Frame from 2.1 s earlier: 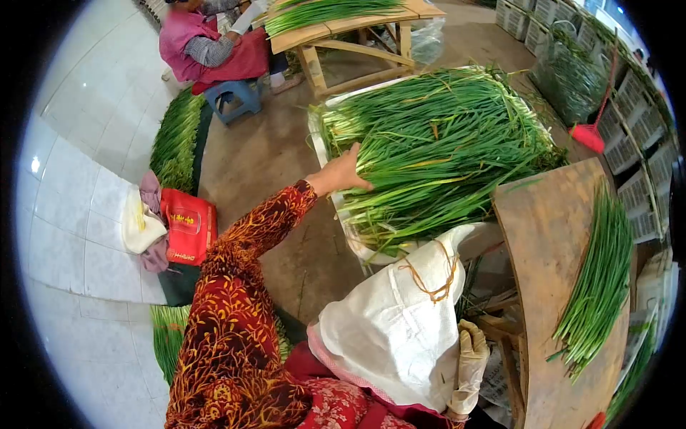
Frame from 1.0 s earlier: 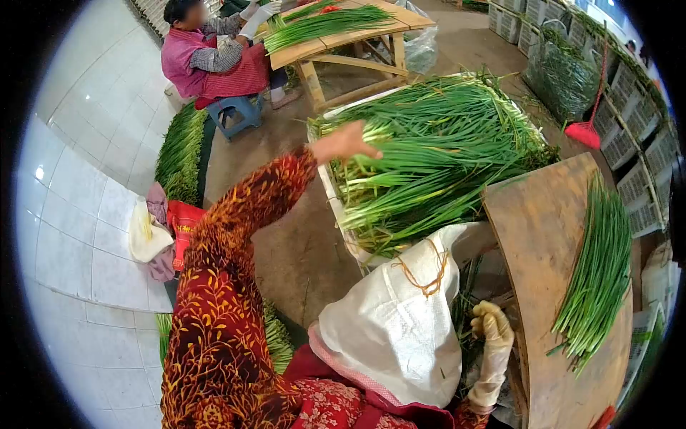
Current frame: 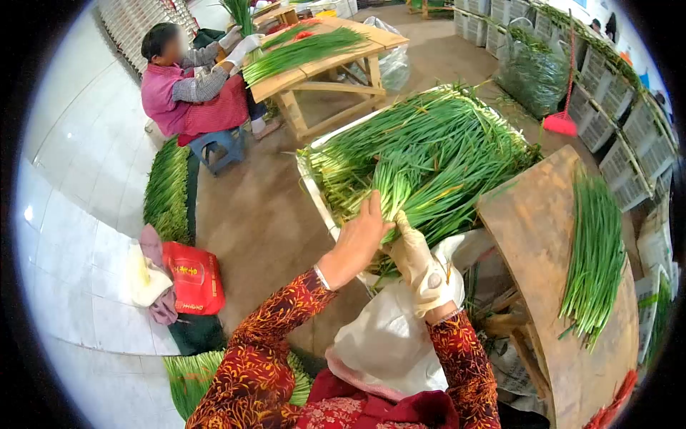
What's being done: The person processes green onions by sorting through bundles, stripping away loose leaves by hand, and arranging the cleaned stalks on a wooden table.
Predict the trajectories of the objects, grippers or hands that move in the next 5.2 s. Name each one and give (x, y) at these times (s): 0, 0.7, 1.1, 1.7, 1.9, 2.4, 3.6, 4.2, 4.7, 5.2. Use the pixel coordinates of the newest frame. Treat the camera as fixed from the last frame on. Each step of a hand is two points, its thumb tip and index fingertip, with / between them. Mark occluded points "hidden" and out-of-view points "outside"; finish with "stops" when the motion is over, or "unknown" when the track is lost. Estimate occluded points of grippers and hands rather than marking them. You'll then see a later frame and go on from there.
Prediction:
bunch of green onions: (399, 180) (392, 220) (393, 229) (389, 245) (364, 263) (556, 225) (500, 318) (496, 312) (634, 268) (635, 197)
left hand: (390, 225)/(374, 193) (411, 312)/(391, 262) (357, 217)/(361, 215) (357, 273)/(375, 274) (338, 320)/(363, 309) (492, 333)/(492, 307) (464, 344)/(464, 346) (520, 260)/(520, 266) (644, 263)/(661, 247) (645, 214)/(643, 169)
right hand: (400, 214)/(390, 208) (422, 267)/(406, 244) (417, 246)/(396, 238) (354, 311)/(362, 285) (341, 361)/(368, 310) (543, 351)/(521, 313) (506, 371)/(484, 357) (532, 320)/(515, 308) (618, 298)/(625, 256) (627, 215)/(632, 186)

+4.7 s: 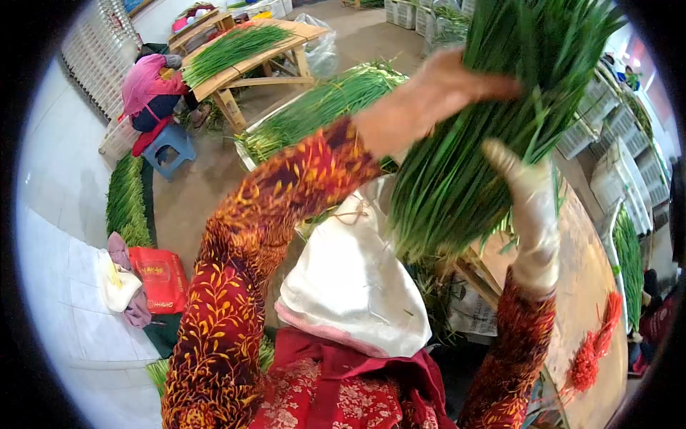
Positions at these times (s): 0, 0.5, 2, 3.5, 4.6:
bunch of green onions: (495, 118) (503, 84) (516, 81) (379, 55) (385, 57)
left hand: (493, 103)/(518, 91) (512, 89)/(509, 62) (552, 80)/(544, 66) outside outside
right hand: (489, 146)/(496, 123) (495, 97)/(501, 80) (499, 91)/(489, 65) (477, 296)/(462, 293) (473, 226)/(460, 211)

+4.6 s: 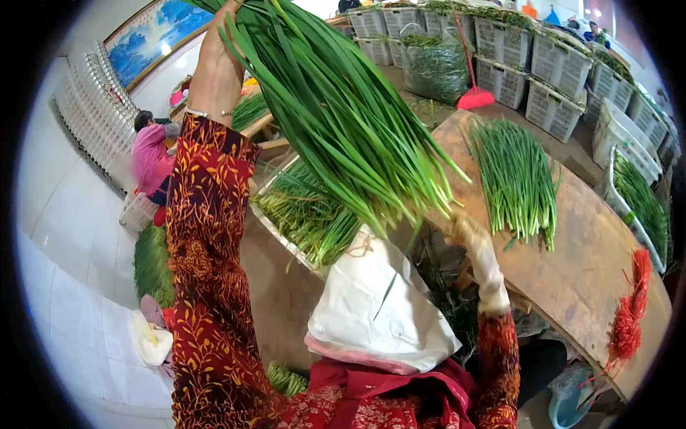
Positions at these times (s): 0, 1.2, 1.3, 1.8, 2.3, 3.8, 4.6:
bunch of green onions: (334, 107) (384, 139) (386, 134) (395, 146) (406, 126) (367, 107) (435, 119)
left hand: outside (312, 6)/(330, 7) (305, 17)/(320, 8) (303, 9)/(320, 7) outside/(334, 9) outside outside
right hand: (457, 229)/(446, 220) (511, 256)/(465, 223) (495, 252)/(458, 222) (520, 248)/(471, 233) (480, 230)/(460, 210) (457, 215)/(437, 200) (457, 242)/(458, 216)

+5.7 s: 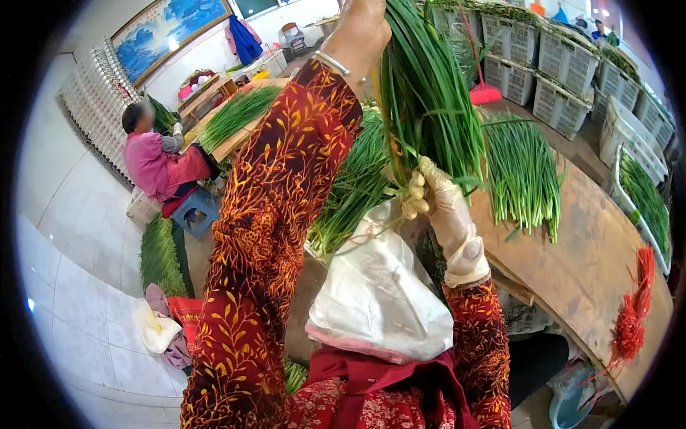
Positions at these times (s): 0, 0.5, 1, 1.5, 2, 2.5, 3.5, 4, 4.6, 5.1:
bunch of green onions: (429, 91) (437, 110) (447, 115) (439, 106) (433, 104) (413, 118) (349, 120) (333, 122) (317, 128) (324, 113)
left hand: outside outside outside outside outside outside (262, 11)/(282, 12) outside/(263, 1) (221, 20)/(232, 20) (267, 4)/(280, 9)
right hand: (427, 164)/(416, 184) (438, 265)/(427, 263) (431, 235)/(424, 239) (439, 207)/(426, 206) (416, 194)/(413, 209) (454, 299)/(461, 293) (453, 285)/(441, 290) (479, 151)/(483, 130) (447, 299)/(444, 308) (414, 174)/(422, 149)

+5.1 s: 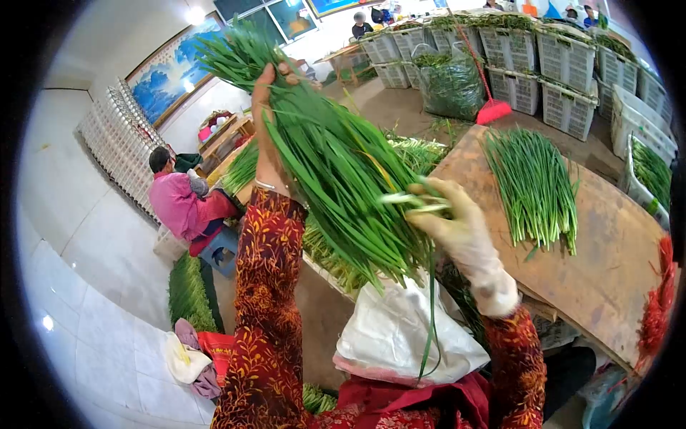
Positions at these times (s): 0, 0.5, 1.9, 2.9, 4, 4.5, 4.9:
bunch of green onions: (332, 166) (339, 180) (354, 166) (360, 173) (483, 229) (386, 251) (371, 260)
left hand: (265, 67)/(278, 72) (254, 80)/(274, 79) (285, 64)/(305, 69) (300, 66)/(316, 75) (513, 128)/(518, 119) (329, 181)/(334, 175) (312, 205)/(319, 201)
right hand: (421, 215)/(427, 189) (497, 241)/(485, 262) (487, 274)/(495, 255) (485, 323)/(500, 292) (491, 184)/(470, 170) (465, 274)/(466, 270) (450, 263)/(451, 253)

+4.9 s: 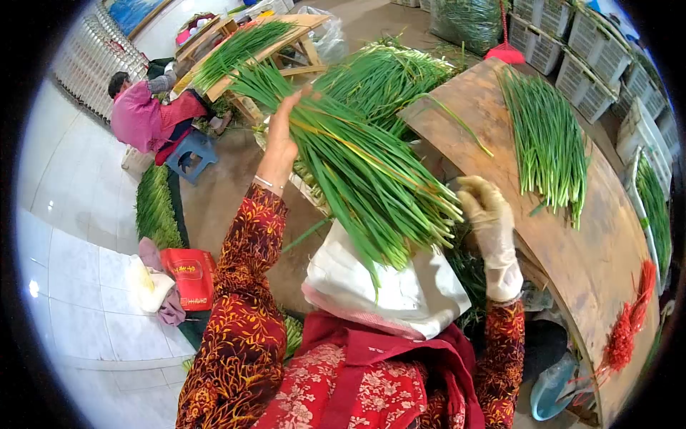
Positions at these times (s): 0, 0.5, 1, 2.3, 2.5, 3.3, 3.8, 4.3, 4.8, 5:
bunch of green onions: (359, 172) (353, 173) (358, 175) (361, 179) (360, 183) (364, 181) (355, 187) (348, 182) (351, 184) (352, 187)
left hand: (295, 95)/(303, 93) (287, 94)/(294, 93) (284, 98)/(290, 90) (300, 88)/(306, 94) (294, 90)/(299, 100) (280, 108)/(290, 114) (273, 124)/(275, 128) (272, 114)/(276, 118) (279, 110)/(283, 117) (276, 117)/(279, 123)
right hand: (460, 195)/(462, 183) (483, 204)/(477, 210) (495, 241)/(492, 230) (480, 185)/(472, 186) (517, 228)/(504, 235) (438, 198)/(434, 199) (531, 254)/(519, 252) (421, 203)/(424, 202) (432, 195)/(426, 197) (459, 216)/(453, 229)

